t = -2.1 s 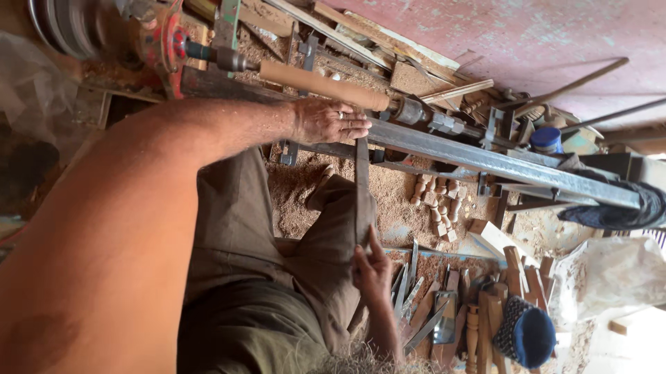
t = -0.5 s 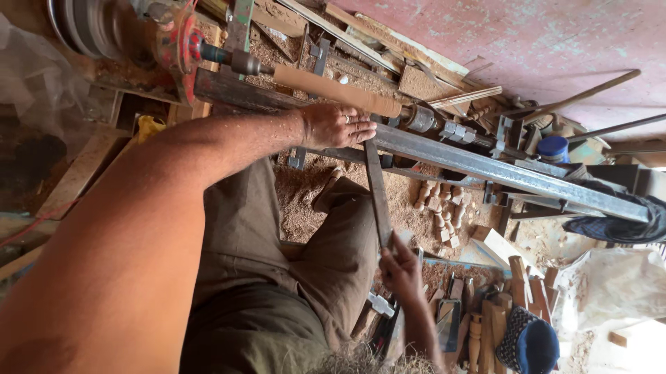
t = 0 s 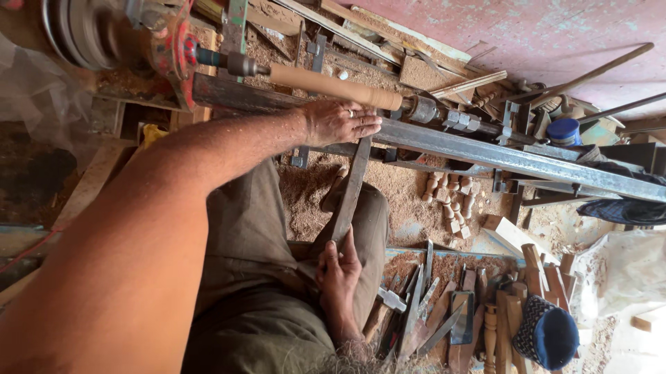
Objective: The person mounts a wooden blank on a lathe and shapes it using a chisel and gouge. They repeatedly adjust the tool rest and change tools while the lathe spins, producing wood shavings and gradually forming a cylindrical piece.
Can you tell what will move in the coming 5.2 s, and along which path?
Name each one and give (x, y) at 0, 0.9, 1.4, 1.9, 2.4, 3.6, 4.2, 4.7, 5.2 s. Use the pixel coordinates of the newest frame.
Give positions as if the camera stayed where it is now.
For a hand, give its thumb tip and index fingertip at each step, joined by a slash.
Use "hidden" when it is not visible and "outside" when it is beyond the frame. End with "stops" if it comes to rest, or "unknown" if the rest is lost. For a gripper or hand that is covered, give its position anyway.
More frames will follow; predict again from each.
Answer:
long flat steel chisel: (351, 195) (383, 187) (350, 192) (369, 190) (344, 195) (351, 191) (344, 189) (373, 181) (338, 188)
left hand: (354, 119)/(376, 126) (350, 118)/(368, 121) (311, 145)/(358, 127) (293, 135)/(347, 127) (298, 129)/(346, 126) (308, 131)/(340, 121) (321, 132)/(350, 119) (330, 139)/(349, 117) (327, 145)/(352, 118)
right hand: (331, 245)/(349, 224) (395, 243)/(400, 222) (337, 243)/(353, 221) (381, 236)/(382, 213) (336, 247)/(349, 222) (354, 245)/(362, 224) (338, 245)/(350, 219) (391, 234)/(391, 212) (325, 245)/(338, 221)

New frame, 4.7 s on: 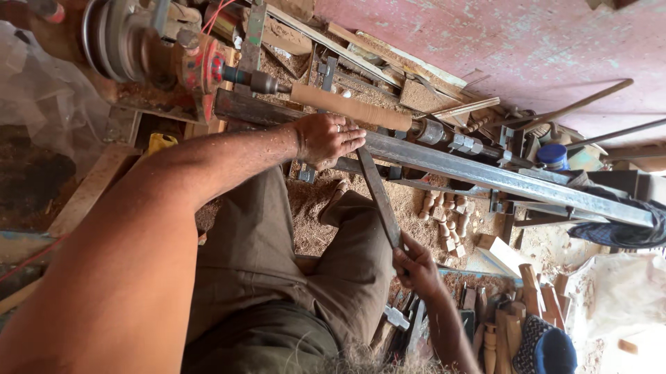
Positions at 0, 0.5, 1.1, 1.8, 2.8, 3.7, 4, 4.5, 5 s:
long flat steel chisel: (381, 199) (348, 205) (366, 200) (342, 205) (375, 192) (334, 201) (350, 197) (337, 199) (332, 199)
left hand: (341, 157)/(360, 137) (338, 163)/(364, 137) (330, 139)/(354, 137) (329, 138)/(356, 138) (331, 138)/(349, 128) (314, 131)/(341, 131) (318, 132)/(341, 130) (315, 132)/(339, 130) (310, 132)/(337, 131)
right hand: (397, 251)/(397, 229) (334, 262)/(347, 237) (377, 254)/(383, 230) (327, 259)/(339, 233) (394, 241)/(392, 218) (328, 255)/(335, 230) (361, 249)/(366, 228) (338, 255)/(342, 232) (327, 254)/(331, 230)

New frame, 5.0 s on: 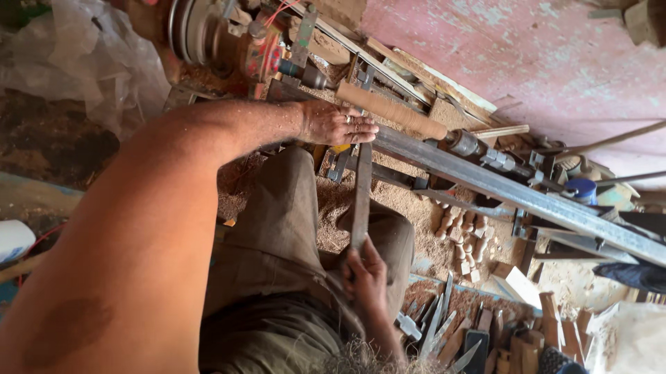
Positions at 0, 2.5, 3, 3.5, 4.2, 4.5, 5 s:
long flat steel chisel: (362, 198) (320, 194) (346, 190) (322, 192) (353, 189) (362, 181) (326, 182)
right hand: (352, 251)/(357, 229) (295, 239)/(323, 219) (347, 242)/(359, 211) (318, 247)/(336, 219) (354, 241)/(362, 213) (370, 231)/(375, 203) (306, 237)/(327, 210)

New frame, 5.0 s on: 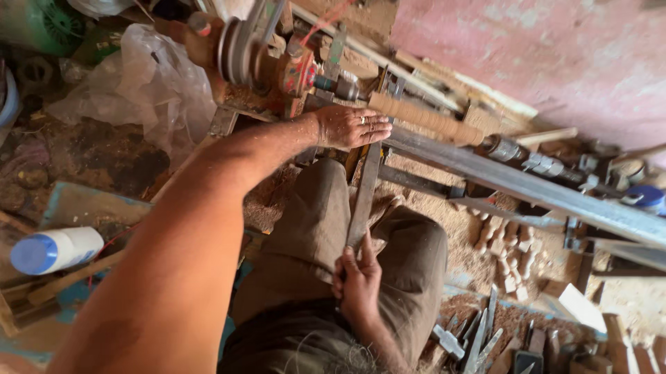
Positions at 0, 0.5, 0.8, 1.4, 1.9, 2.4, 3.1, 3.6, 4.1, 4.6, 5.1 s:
long flat steel chisel: (365, 197) (381, 196) (391, 194) (382, 196) (360, 201) (356, 197) (355, 197) (359, 198) (358, 194) (349, 198) (345, 194)
left hand: (366, 137)/(387, 132) (360, 131)/(383, 127) (358, 130)/(381, 126) (360, 130)/(383, 127) (351, 133)/(377, 133) (350, 132)/(372, 127) (347, 128)/(372, 126) (346, 128)/(373, 128) (347, 130)/(373, 126) (346, 121)/(376, 131) (346, 130)/(374, 129)
right hand: (347, 252)/(366, 225) (379, 253)/(388, 224) (398, 249)/(403, 220) (384, 254)/(390, 227) (343, 254)/(367, 228) (340, 252)/(362, 228) (338, 252)/(361, 227) (345, 254)/(365, 229) (343, 252)/(363, 227) (327, 249)/(353, 227) (318, 247)/(344, 225)

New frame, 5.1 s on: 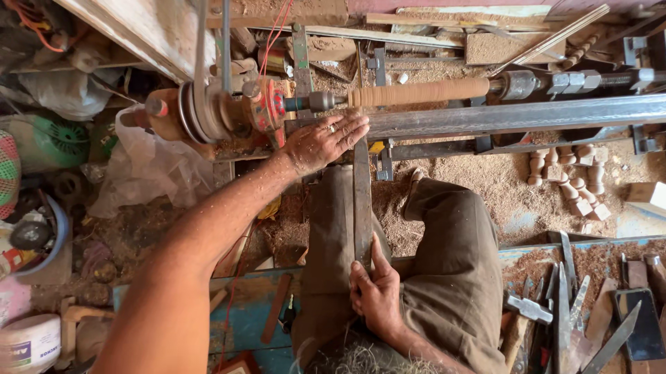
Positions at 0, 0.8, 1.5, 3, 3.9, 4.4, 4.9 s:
long flat steel chisel: (362, 204) (389, 197) (391, 193) (364, 203) (374, 205) (350, 201) (348, 200)
right hand: (354, 268)/(374, 233) (403, 261)/(410, 224) (412, 259)/(415, 222) (360, 265)/(378, 229) (376, 265)/(389, 228) (335, 261)/(358, 227) (334, 261)/(358, 226)

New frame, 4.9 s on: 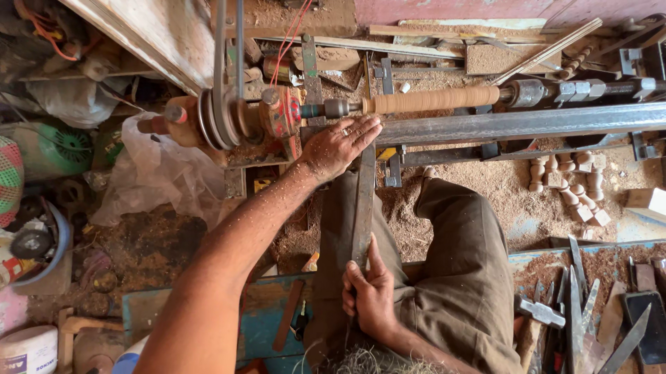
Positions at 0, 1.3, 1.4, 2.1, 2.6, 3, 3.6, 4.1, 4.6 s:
long flat steel chisel: (363, 206) (398, 199) (393, 202) (369, 203) (408, 210) (416, 204) (429, 199) (443, 189) (435, 193)
left hand: (355, 140)/(377, 123) (351, 139)/(379, 123) (351, 141)/(377, 124) (348, 138)/(376, 121) (380, 142)/(410, 139) (376, 140)/(408, 134) stops
right hand: (350, 266)/(373, 232) (413, 261)/(418, 225) (402, 265)/(410, 228) (360, 265)/(379, 233) (405, 270)/(426, 234) (424, 265)/(435, 228) (447, 257)/(452, 219) (474, 240)/(470, 204) (464, 252)/(462, 216)

